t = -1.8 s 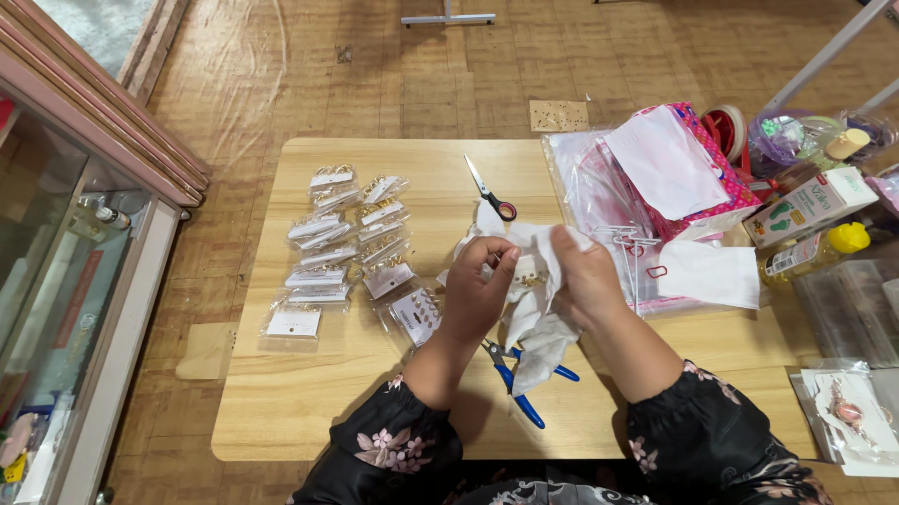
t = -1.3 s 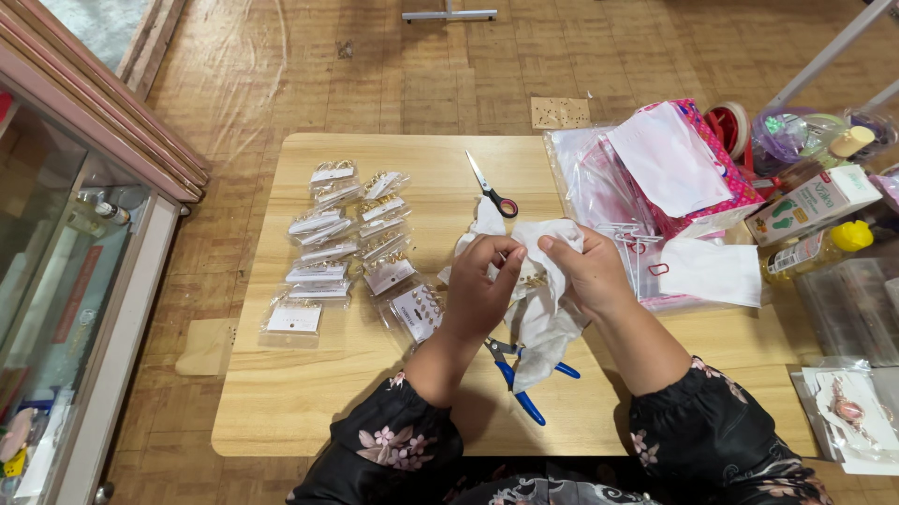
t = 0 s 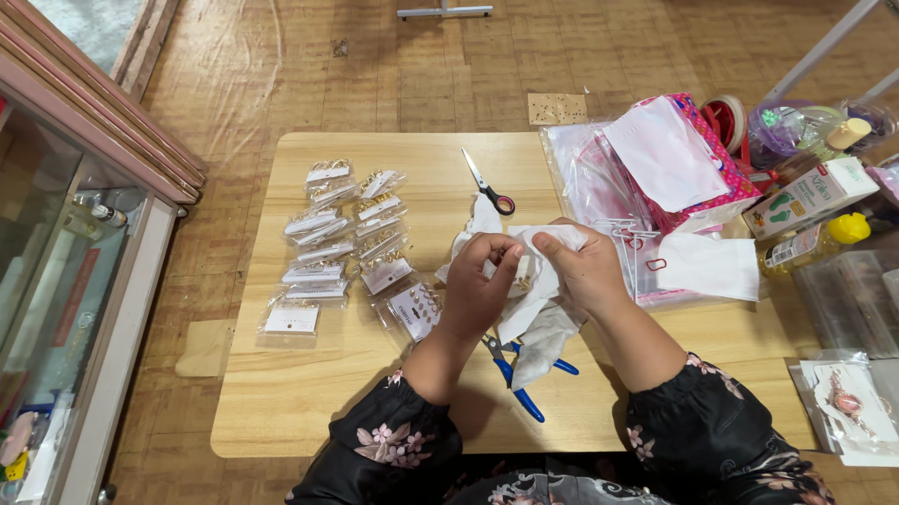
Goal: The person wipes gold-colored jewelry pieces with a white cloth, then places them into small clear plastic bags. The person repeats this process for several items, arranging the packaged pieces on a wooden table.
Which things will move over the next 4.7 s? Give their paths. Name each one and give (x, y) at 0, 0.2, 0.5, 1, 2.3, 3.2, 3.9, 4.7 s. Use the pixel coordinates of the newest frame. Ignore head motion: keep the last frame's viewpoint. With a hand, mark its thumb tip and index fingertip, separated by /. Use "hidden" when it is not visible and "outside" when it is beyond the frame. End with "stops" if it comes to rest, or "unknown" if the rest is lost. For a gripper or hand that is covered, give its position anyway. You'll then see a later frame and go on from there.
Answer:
stained white wiping cloth: (542, 309) (542, 306) (544, 302) (540, 306) (528, 313) (540, 310) (537, 308) (536, 349)
clear packet of gold earrings on white card: (523, 274) (521, 274) (523, 270) (518, 270) (527, 246) (523, 253) (521, 254) (466, 283)
left hand: (519, 252)/(517, 250) (520, 253)/(516, 249) (517, 249)/(514, 247) (521, 252)/(516, 249) (485, 236)/(490, 240) (495, 241)/(498, 241) (496, 238)/(499, 240) (484, 236)/(479, 237)
right hand: (538, 239)/(535, 240) (536, 242)/(537, 244) (547, 229)/(535, 229) (540, 243)/(536, 234) (516, 264)/(512, 250) (550, 237)/(555, 226) (543, 237)/(539, 219) (500, 298)/(493, 274)

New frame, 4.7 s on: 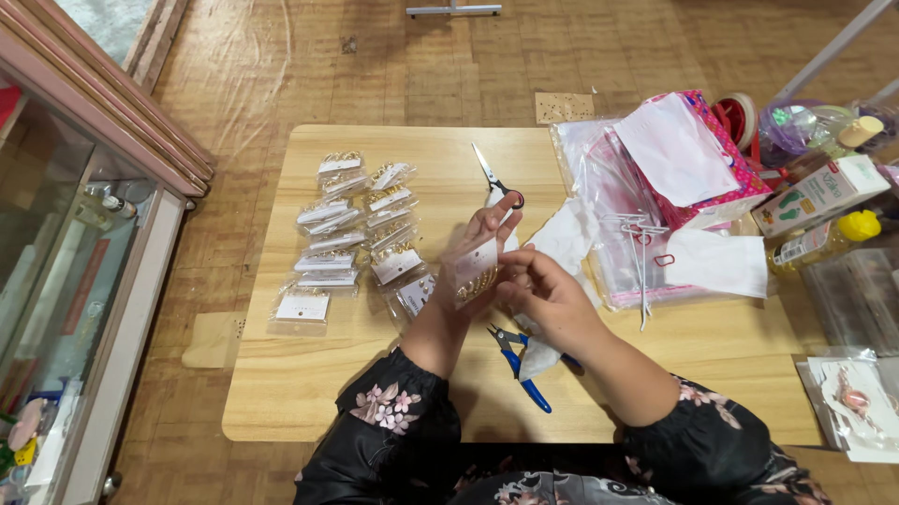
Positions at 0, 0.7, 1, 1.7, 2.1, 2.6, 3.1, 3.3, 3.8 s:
clear packet of gold earrings on white card: (475, 274) (533, 252) (535, 256) (529, 258) (528, 259) (530, 257) (531, 257) (531, 253) (614, 248)
left hand: (493, 228)/(488, 229) (509, 246)/(520, 227) (515, 247)/(516, 237) (508, 249)/(513, 239) (506, 250)/(512, 241) (508, 247)/(516, 234) (508, 232)/(520, 236) (491, 231)/(514, 228) (574, 255)/(574, 244)
right hand: (509, 288)/(502, 265) (556, 270)/(565, 256) (548, 277)/(560, 262) (544, 279)/(558, 262) (540, 283)/(554, 265) (546, 279)/(558, 265) (549, 275)/(557, 265) (554, 272)/(562, 262) (643, 267)/(656, 251)

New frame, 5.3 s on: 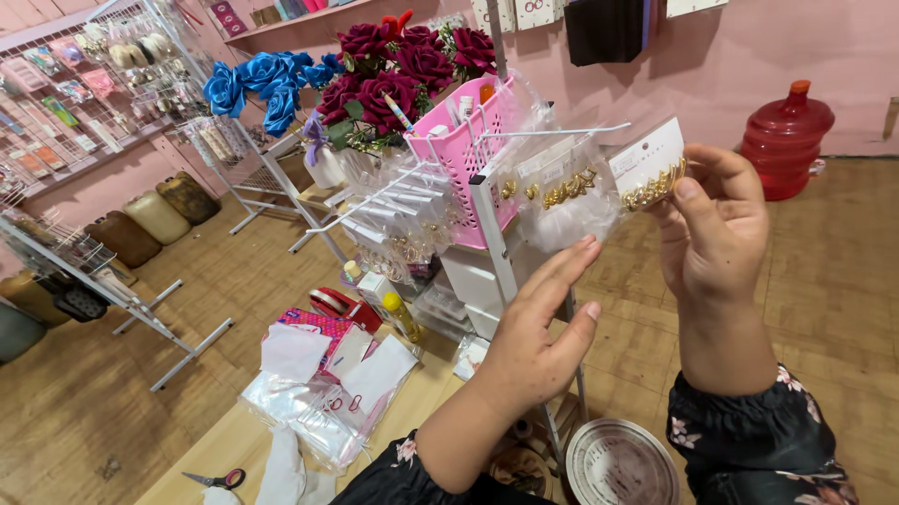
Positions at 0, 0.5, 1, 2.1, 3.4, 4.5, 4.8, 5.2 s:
stained white wiping cloth: outside outside outside outside outside outside (303, 478) outside
clear packet of gold earrings on white card: (648, 168) (608, 169) (637, 166) stops
long white cloth strip: (282, 467) (282, 467) (282, 467) (282, 479) (283, 502) (268, 459) stops
left hand: (591, 310)/(594, 245) (581, 314)/(580, 251) (442, 337)/(440, 299) outside outside outside outside outside
right hand: (684, 181)/(691, 150) (638, 184)/(644, 157) (487, 323)/(483, 318) outside outside/(256, 504) outside/(301, 504) (314, 426)/(312, 421) outside/(319, 493)

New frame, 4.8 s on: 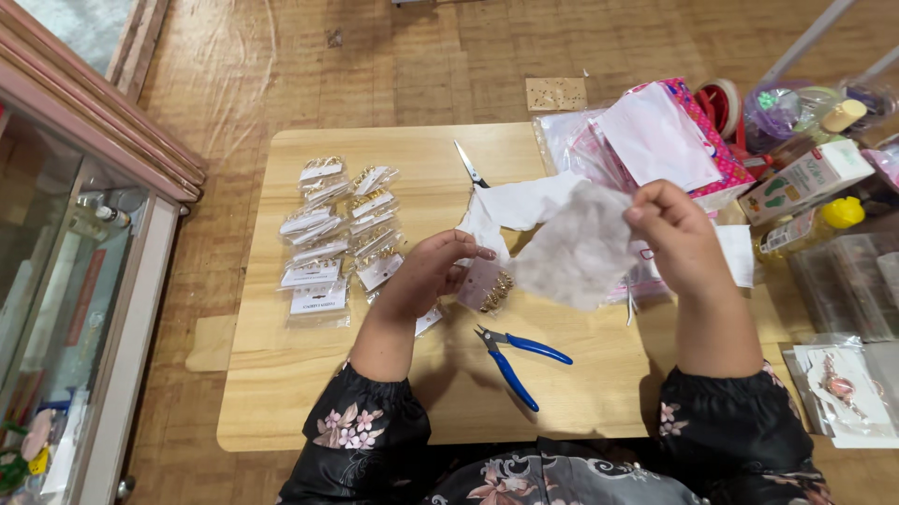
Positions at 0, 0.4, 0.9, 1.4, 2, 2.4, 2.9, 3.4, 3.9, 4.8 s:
stained white wiping cloth: (579, 250) (555, 305) (561, 311) outside hidden hidden hidden hidden hidden hidden
clear packet of gold earrings on white card: (486, 286) (482, 285) (518, 301) (807, 403) outside outside outside (651, 315) (565, 290) hidden
white tissue sheet: (732, 254) (732, 254) (732, 254) (732, 254) (732, 254) (732, 254) (732, 254) (732, 254) (685, 245) (658, 255)
left hand: (471, 245)/(478, 253) (464, 242)/(479, 247) (499, 253)/(507, 259) (741, 320)/(747, 325) outside outside outside (615, 260)/(618, 262) (571, 256)/(562, 249) (650, 230)/(650, 233)
right hand: (631, 217)/(633, 211) (567, 280)/(572, 271) (589, 316)/(570, 297) outside unknown

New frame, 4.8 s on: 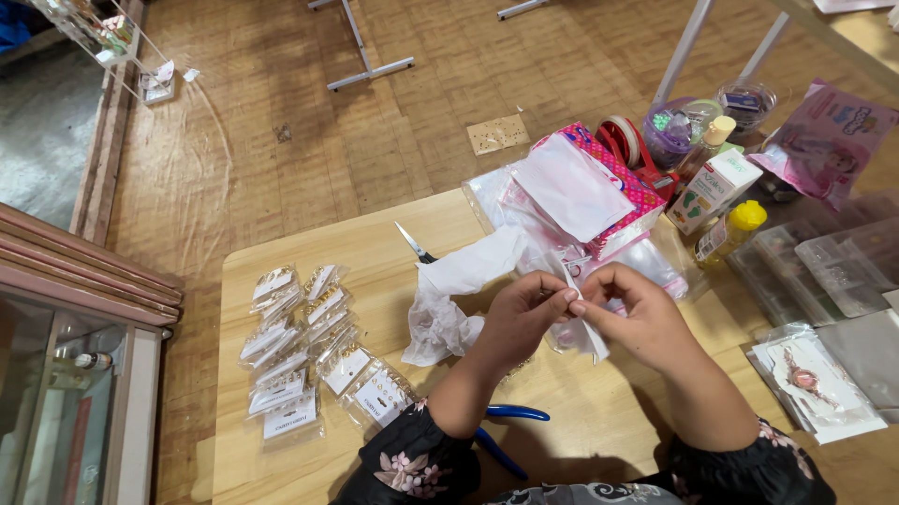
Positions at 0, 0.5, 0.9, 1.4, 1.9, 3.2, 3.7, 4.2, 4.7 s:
white tissue sheet: (586, 316) (590, 315) (592, 269) (596, 282) (597, 303) (593, 337) (638, 300) (661, 290) (645, 270)
thin white tissue sheet: hidden hidden hidden hidden hidden (545, 279) (524, 283) (488, 286) (490, 287)
left hand: (569, 297)/(572, 298) (576, 305)/(575, 306) (556, 291)/(560, 290) (500, 280)/(542, 254) (524, 273)/(546, 267) (566, 295)/(550, 266) (514, 267)/(497, 241) (502, 264)/(492, 246) (504, 269)/(495, 252)
right hand: (581, 308)/(585, 296) (594, 310)/(590, 304) (656, 267)/(638, 262) (673, 264)/(638, 253) (672, 288)/(632, 263) (610, 311)/(578, 297) (671, 294)/(661, 274) (673, 260)/(698, 233) (674, 245)/(693, 220)

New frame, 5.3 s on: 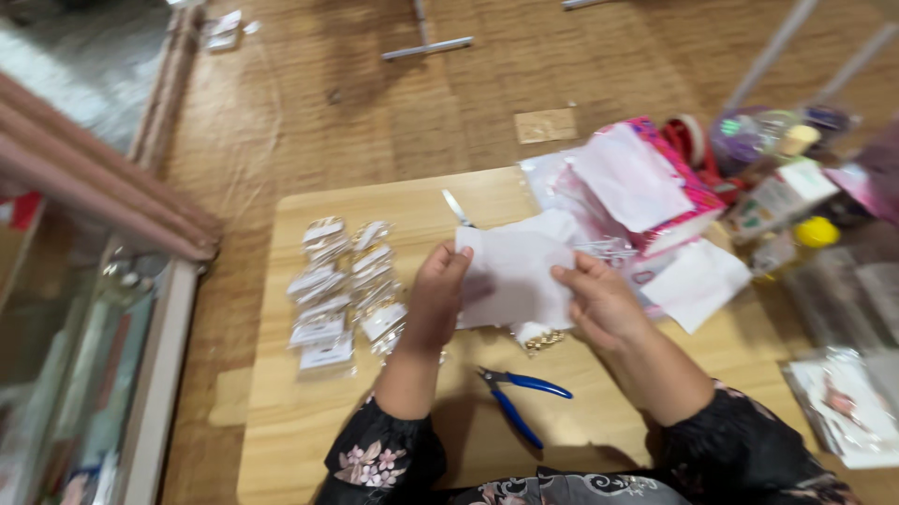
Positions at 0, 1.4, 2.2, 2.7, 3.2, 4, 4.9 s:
thin white tissue sheet: (514, 278) (546, 295) (518, 288) (518, 288) (525, 303) (512, 284) (513, 284)
left hand: (467, 252)/(481, 253) (495, 290)/(513, 288) (495, 292)/(512, 296) (495, 293)/(513, 295) (506, 295)/(515, 283) (492, 291)/(506, 274) (516, 304)/(521, 285)
right hand: (556, 275)/(543, 259) (575, 258)/(569, 253) (519, 316)/(507, 291) (521, 312)/(517, 296) (544, 290)/(548, 266) (523, 312)/(529, 299) (526, 308)/(526, 311)

